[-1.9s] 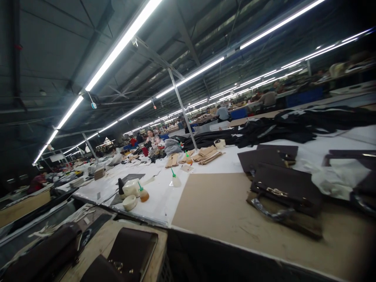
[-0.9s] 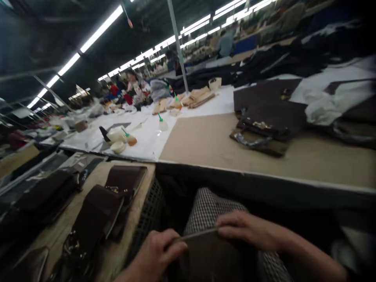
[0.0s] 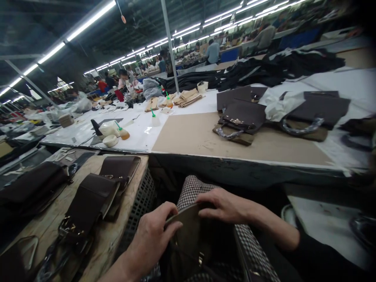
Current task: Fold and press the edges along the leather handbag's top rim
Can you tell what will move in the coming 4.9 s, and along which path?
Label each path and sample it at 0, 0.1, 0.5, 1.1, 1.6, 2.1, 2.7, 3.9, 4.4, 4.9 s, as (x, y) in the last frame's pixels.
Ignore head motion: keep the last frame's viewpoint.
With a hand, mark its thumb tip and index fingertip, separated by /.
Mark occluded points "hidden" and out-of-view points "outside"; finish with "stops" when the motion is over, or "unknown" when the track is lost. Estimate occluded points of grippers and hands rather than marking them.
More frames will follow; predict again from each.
olive and brown leather handbag: (203, 249) (202, 250) (201, 246) (205, 246) (204, 247) (203, 244) (207, 240) (232, 245) (232, 234) (243, 230)
left hand: (178, 222)/(180, 219) (178, 222)/(178, 220) (178, 216)/(180, 214) (179, 216)/(181, 218) (179, 217)/(180, 219) (181, 214)/(180, 218) (187, 211)/(189, 223) (201, 215)/(217, 213) (231, 203)/(242, 203) (239, 198)/(231, 199)
right hand: (200, 215)/(197, 212) (199, 216)/(193, 211) (188, 211)/(184, 209) (193, 211)/(187, 207) (192, 214)/(189, 213) (190, 212)/(188, 212) (194, 212)/(194, 218) (296, 278)/(269, 241) unknown

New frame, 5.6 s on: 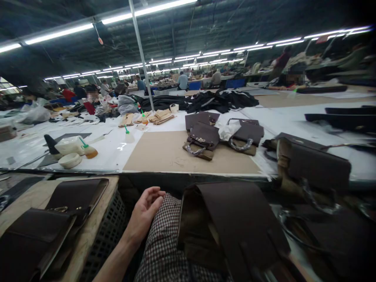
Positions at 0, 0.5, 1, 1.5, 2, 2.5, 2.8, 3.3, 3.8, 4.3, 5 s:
olive and brown leather handbag: (232, 233) (199, 226) (185, 225) (188, 235) (167, 230) (164, 233) (163, 234) (164, 238) stops
left hand: (162, 196)/(160, 190) (179, 216)/(180, 210) (164, 228)/(166, 226) (168, 236)/(168, 230) (150, 222)/(151, 222) (140, 232)/(138, 228) (139, 233)/(133, 225) (139, 239)/(134, 230) (134, 237)/(141, 230) (141, 233)/(142, 240) (142, 230)/(141, 233)

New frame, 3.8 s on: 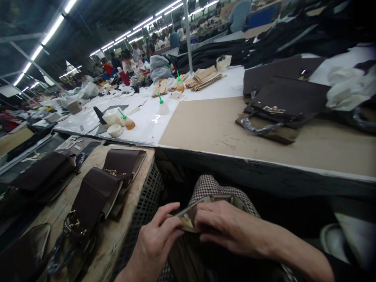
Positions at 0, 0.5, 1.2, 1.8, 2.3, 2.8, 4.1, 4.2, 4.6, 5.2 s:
olive and brown leather handbag: (217, 255) (227, 258) (220, 253) (218, 253) (230, 247) (229, 248) (245, 262) (245, 261) (230, 256) outside
left hand: (175, 229)/(184, 224) (184, 230)/(186, 239) (185, 228)/(184, 226) (185, 227)/(184, 228) (185, 225)/(180, 228) (185, 224)/(180, 227) (228, 220)/(226, 222) (224, 217)/(221, 219) (239, 231)/(242, 224) (242, 274)/(247, 236)
right hand: (205, 238)/(205, 236) (203, 230)/(192, 234) (195, 216)/(201, 221) (194, 214)/(202, 217) (212, 213)/(217, 212) (214, 209)/(221, 213) (242, 219)/(230, 206) (253, 228)/(236, 200) outside/(298, 243) outside/(292, 261)

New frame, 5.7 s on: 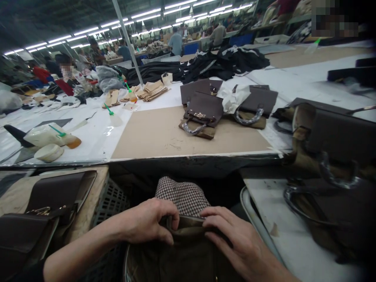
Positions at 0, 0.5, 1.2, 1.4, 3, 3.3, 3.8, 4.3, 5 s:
olive and brown leather handbag: (179, 254) (175, 249) (178, 253) (180, 255) (239, 267) (208, 259) (197, 254) (195, 257) (194, 260)
left hand: (174, 248)/(175, 230) (179, 241)/(175, 235) (182, 241)/(177, 237) (183, 242)/(178, 237) (216, 252)/(207, 252) (209, 243)/(195, 249) (198, 237)/(187, 235) (194, 235)/(188, 234) (192, 237)/(185, 233)
right hand: (212, 231)/(205, 230) (205, 225)/(196, 222) (204, 222)/(198, 227) (207, 225)/(200, 230) (229, 252)/(230, 234) (232, 239)/(226, 241) (221, 232)/(217, 233) (224, 236)/(217, 237) (221, 243)/(213, 243)

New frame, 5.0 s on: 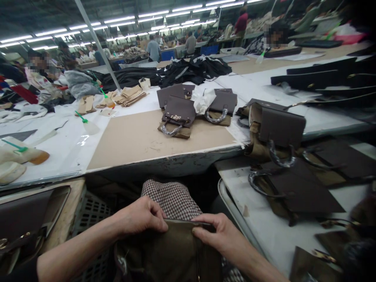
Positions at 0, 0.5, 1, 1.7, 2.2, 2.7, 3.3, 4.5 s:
olive and brown leather handbag: (170, 252) (170, 255) (168, 260) (168, 258) (172, 252) (174, 256) (182, 255) (180, 264)
left hand: (168, 231)/(163, 230) (168, 229)/(155, 223) (165, 230)/(156, 227) (163, 228)/(161, 215) (168, 234)/(188, 236) (171, 242)/(189, 236) (196, 230)/(195, 237) (191, 247)/(190, 229)
right hand: (194, 231)/(189, 233) (192, 232)/(184, 227) (198, 224)/(195, 244) (197, 237)/(190, 227) (203, 234)/(194, 229) (201, 239)/(198, 240) (205, 240)/(213, 243) (202, 238)/(205, 254)

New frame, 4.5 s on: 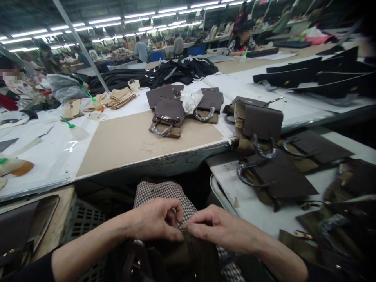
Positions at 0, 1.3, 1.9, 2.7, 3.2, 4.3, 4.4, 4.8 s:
olive and brown leather handbag: (170, 259) (171, 234) (171, 239) (174, 237) (172, 238) (173, 239) stops
left hand: (181, 242)/(181, 225) (177, 223)/(179, 215) (177, 225)/(178, 211) (187, 224)/(187, 221) (185, 224)/(184, 220) (181, 216)/(177, 217) stops
right hand: (190, 231)/(194, 246) (195, 211)/(188, 212) (195, 218)/(192, 222) (199, 217)/(190, 218) (194, 215)/(189, 218) (190, 215)/(193, 221) (189, 216)/(192, 221) (189, 214)/(198, 212)

